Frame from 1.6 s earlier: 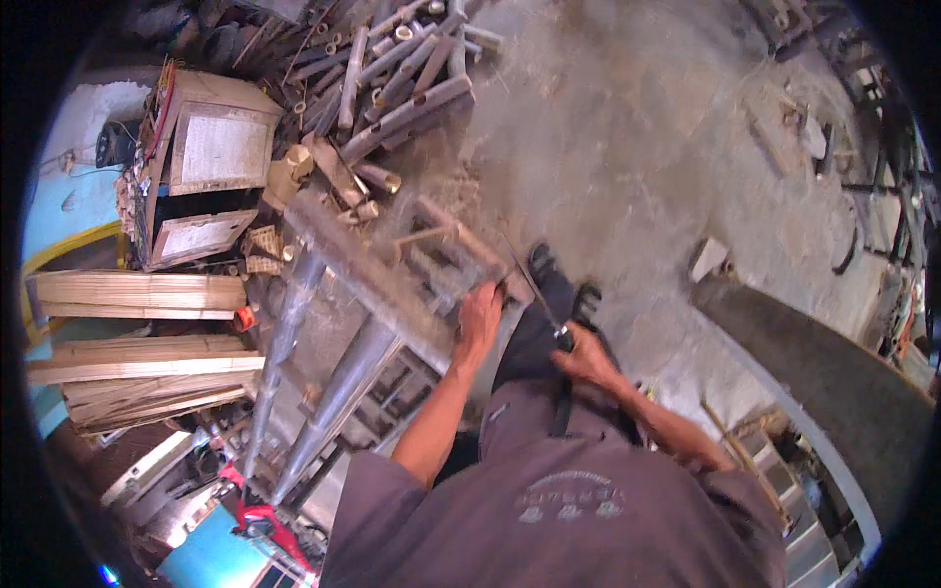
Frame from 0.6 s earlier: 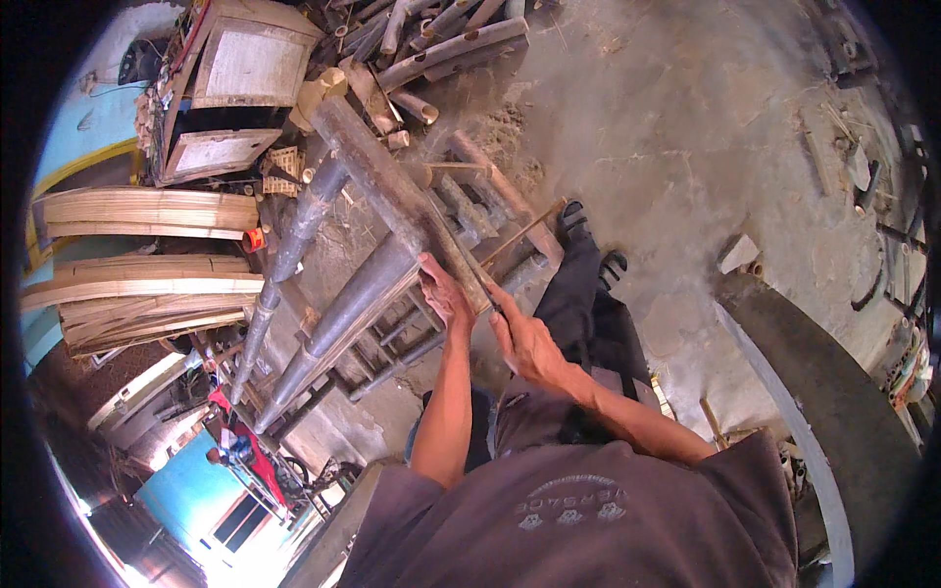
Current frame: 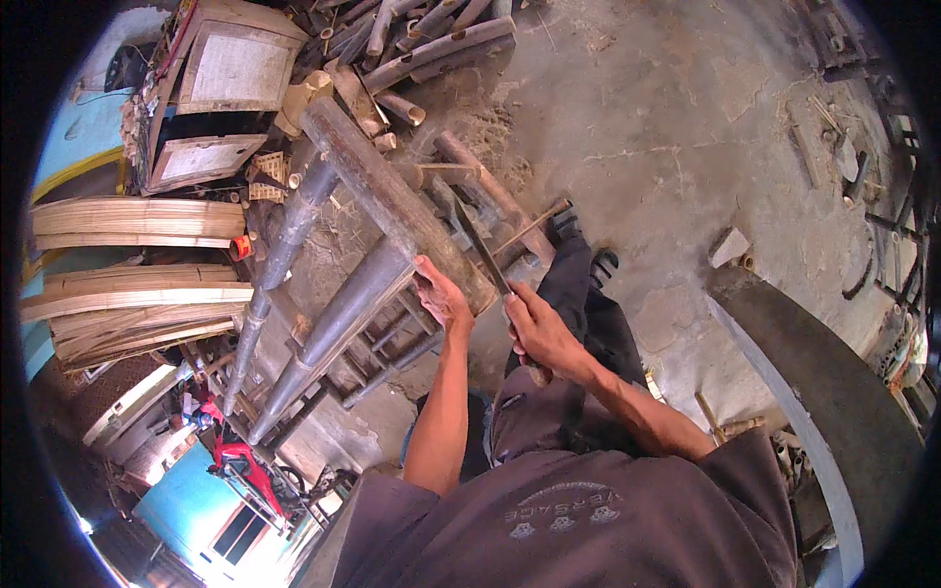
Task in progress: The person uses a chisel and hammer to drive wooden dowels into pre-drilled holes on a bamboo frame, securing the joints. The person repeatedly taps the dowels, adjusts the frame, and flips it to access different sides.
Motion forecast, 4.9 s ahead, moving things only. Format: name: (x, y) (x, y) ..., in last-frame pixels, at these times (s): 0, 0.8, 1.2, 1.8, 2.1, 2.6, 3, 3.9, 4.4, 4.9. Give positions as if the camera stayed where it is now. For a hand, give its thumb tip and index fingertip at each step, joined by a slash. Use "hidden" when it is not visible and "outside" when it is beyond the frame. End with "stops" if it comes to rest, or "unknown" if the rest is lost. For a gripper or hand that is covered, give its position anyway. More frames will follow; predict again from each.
machete with wooden handle: (490, 265) (565, 212) (506, 297) (625, 273) (695, 262) (727, 222) (718, 208) (548, 86) (476, 21) (513, 1)
thin bamboo dowel stick: (529, 229) (579, 197) (579, 164) (579, 164) (579, 164) (578, 172) (575, 164) (522, 71) (446, 63) (432, 47)
left hand: (418, 257)/(420, 263) (424, 262)/(402, 267) (424, 254)/(411, 242) (516, 220)/(511, 206) (593, 223)/(590, 221) (589, 189)/(584, 183) (587, 175)/(579, 173) (536, 118)/(541, 113) (447, 103)/(450, 79) (423, 91)/(443, 67)
right hand: (511, 301)/(505, 284) (592, 271)/(588, 254) (529, 319)/(515, 310) (639, 271)/(631, 281) (687, 278)/(685, 284) (704, 247)/(720, 248) (703, 246)/(715, 242) (612, 103)/(615, 88) (558, 45)/(561, 35) (577, 37)/(588, 31)

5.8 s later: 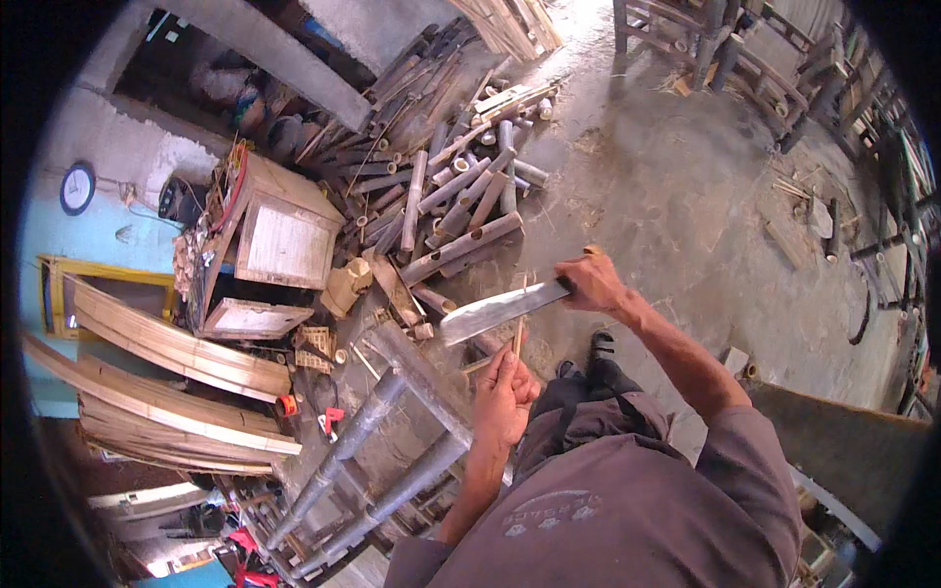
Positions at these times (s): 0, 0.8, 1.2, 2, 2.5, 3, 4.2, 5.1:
machete with wooden handle: (515, 303) (538, 310) (584, 354) (613, 315) (513, 366) (584, 319) (608, 311) (507, 385)
thin bamboo dowel stick: (520, 326) (437, 348) (460, 342) (476, 352) (470, 351) (472, 364) stops
left hand: (510, 354)/(523, 338) (445, 338)/(446, 346) (469, 345)/(466, 348) (474, 361)/(466, 362) (470, 360)/(460, 365) (463, 378)/(454, 371) stops
right hand: (569, 295)/(567, 283) (564, 363)/(569, 330) (584, 389)/(590, 377) (563, 348)/(564, 348) (536, 378)/(537, 372) (568, 338)/(571, 338) (559, 346)/(562, 340) (535, 390)/(535, 381)

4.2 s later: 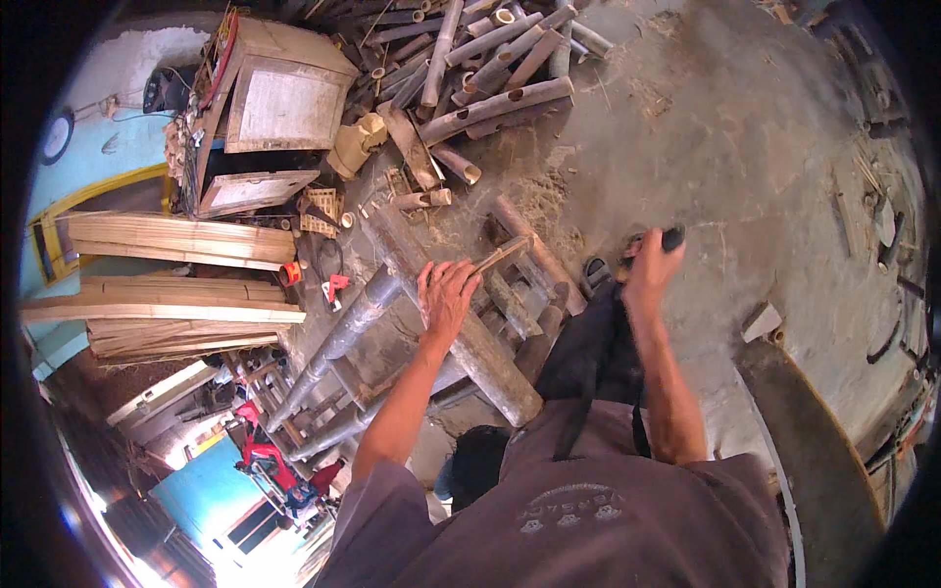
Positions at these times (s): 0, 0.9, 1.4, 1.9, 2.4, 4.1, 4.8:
machete with wooden handle: (672, 238) (529, 296) (525, 282) (474, 280) (452, 252) (442, 325) (574, 209)
thin bamboo dowel stick: (496, 257) (496, 257) (496, 257) (496, 257) (496, 257) (472, 255) (578, 293)
left hand: (477, 280)/(470, 269) (473, 277)/(467, 271) (473, 280)/(468, 271) (421, 278)/(393, 291) (423, 277)/(392, 287) (484, 253)/(476, 248) (558, 317)/(557, 308)
right hand: (603, 265)/(608, 257) (562, 310)/(564, 296) (533, 333)/(536, 313) (489, 318)/(497, 288) (475, 317)/(476, 285) (483, 336)/(486, 321) (592, 265)/(595, 269)

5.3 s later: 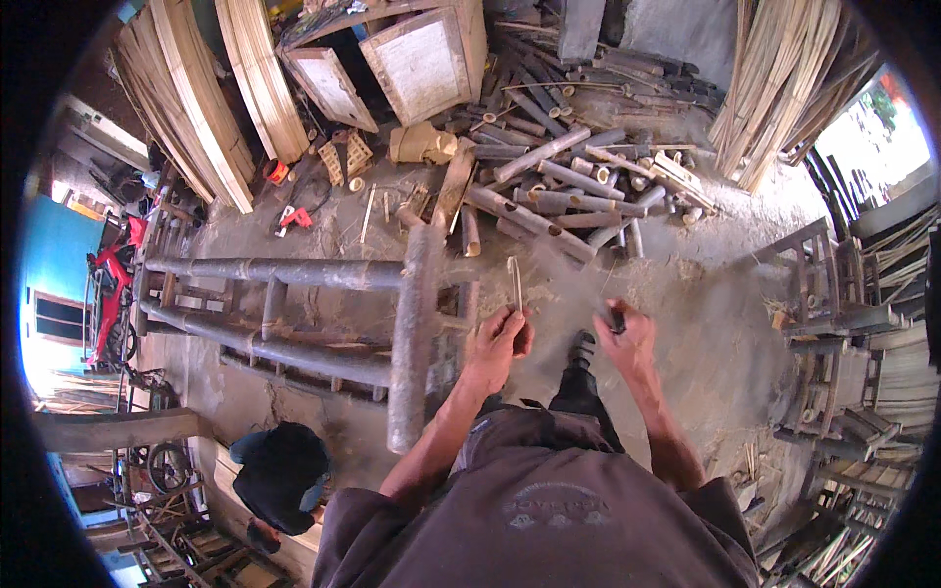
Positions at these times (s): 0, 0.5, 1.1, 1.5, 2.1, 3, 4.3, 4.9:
machete with wooden handle: (585, 291) (655, 216) (637, 183) (518, 201) (555, 122) (547, 130) (564, 106) (557, 169)
thin bamboo dowel stick: (518, 291) (604, 264) (568, 210) (524, 174) (586, 121) (566, 183) (565, 165) (567, 160)
left hand: (518, 313)/(529, 314) (623, 289)/(630, 304) (580, 228)/(594, 244) (546, 188)/(557, 206) (602, 102)/(615, 115) (592, 172)/(595, 178) (606, 161)/(620, 163) (600, 138)/(612, 142)
right hand: (601, 318)/(608, 308) (646, 238)/(650, 227) (632, 189)/(637, 185) (567, 192)/(563, 179) (586, 116)/(573, 102) (583, 165)/(581, 172) (571, 109)/(568, 106) (590, 147)/(573, 133)

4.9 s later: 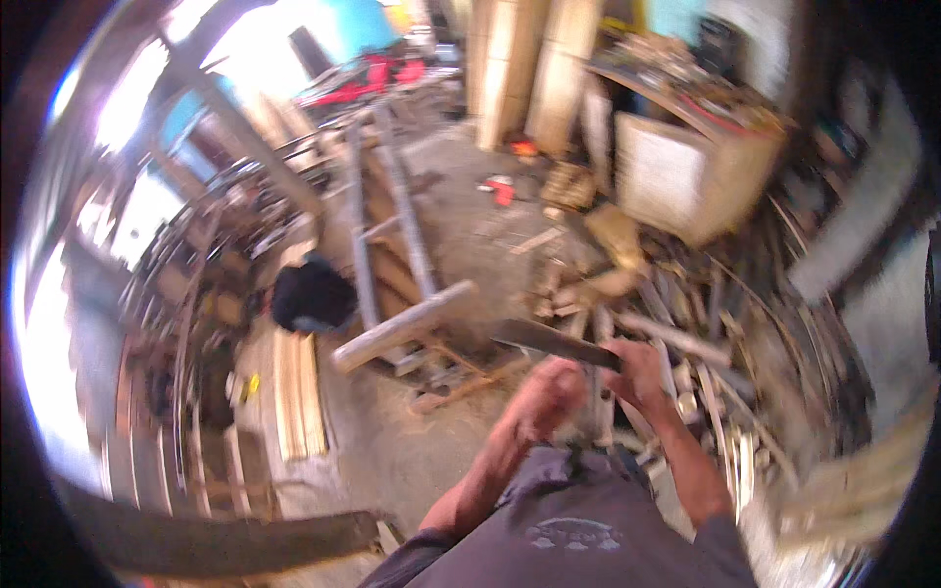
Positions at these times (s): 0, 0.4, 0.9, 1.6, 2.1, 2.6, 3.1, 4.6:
machete with wooden handle: (562, 345) (580, 338) (594, 354) (566, 344) (659, 284) (716, 265) (578, 356) (463, 301)
thin bamboo dowel stick: (573, 353) (583, 355) (596, 378) (553, 323) (563, 348) (530, 387) (469, 348) (442, 289)
left hand: (574, 358)/(582, 371) (582, 359)/(581, 373) (587, 383)/(580, 390) (555, 346)/(566, 358) (554, 368)/(562, 386) (524, 401)/(538, 414) (469, 345)/(476, 354) (444, 332)/(433, 300)
right hand: (610, 362)/(612, 340) (621, 351)/(623, 341) (613, 373)/(615, 369) (605, 373)/(604, 349) (659, 304)/(663, 304) (711, 304)/(716, 312) (566, 398)/(590, 375) (446, 299)/(458, 290)

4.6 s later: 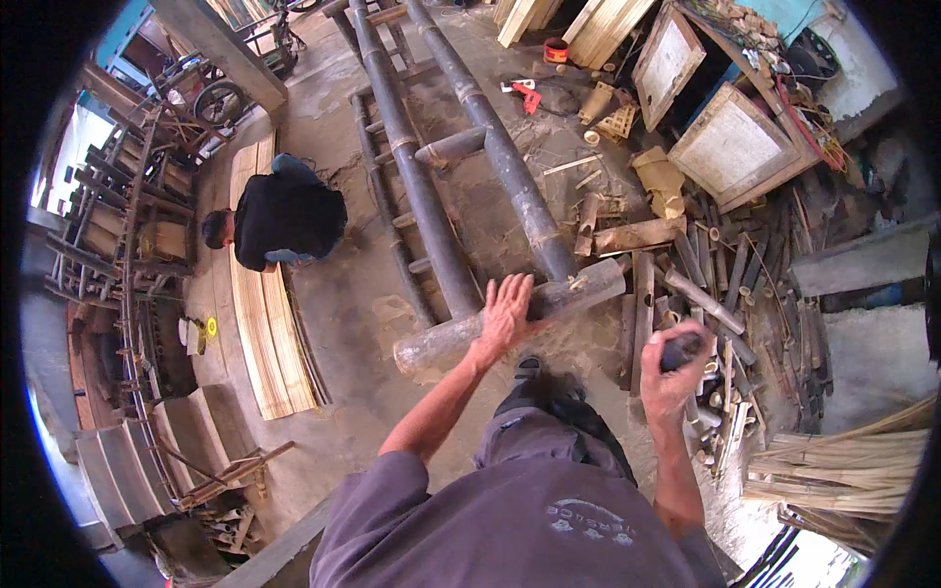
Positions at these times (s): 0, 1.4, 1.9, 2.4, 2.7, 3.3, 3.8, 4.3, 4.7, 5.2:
machete with wooden handle: (682, 350) (798, 354) (630, 305) (608, 305) (746, 322) (586, 298) (598, 290) (581, 296) (615, 296) (622, 291)
left hand: (545, 323)/(529, 278) (531, 329)/(517, 286) (536, 330)/(524, 286) (531, 329)/(520, 285) (530, 332)/(516, 287) (528, 326)/(514, 283) (529, 321)/(514, 277) (519, 330)/(510, 287) (488, 340)/(496, 293) (489, 341)/(498, 293)
right hand: (647, 336)/(668, 328) (640, 331)/(658, 312) (643, 352)/(654, 327) (635, 343)/(648, 329) (659, 311)/(678, 290) (611, 366)/(629, 334) (612, 339)/(630, 320) (575, 365)/(591, 351) (589, 327)/(576, 328) (572, 319)/(574, 323)

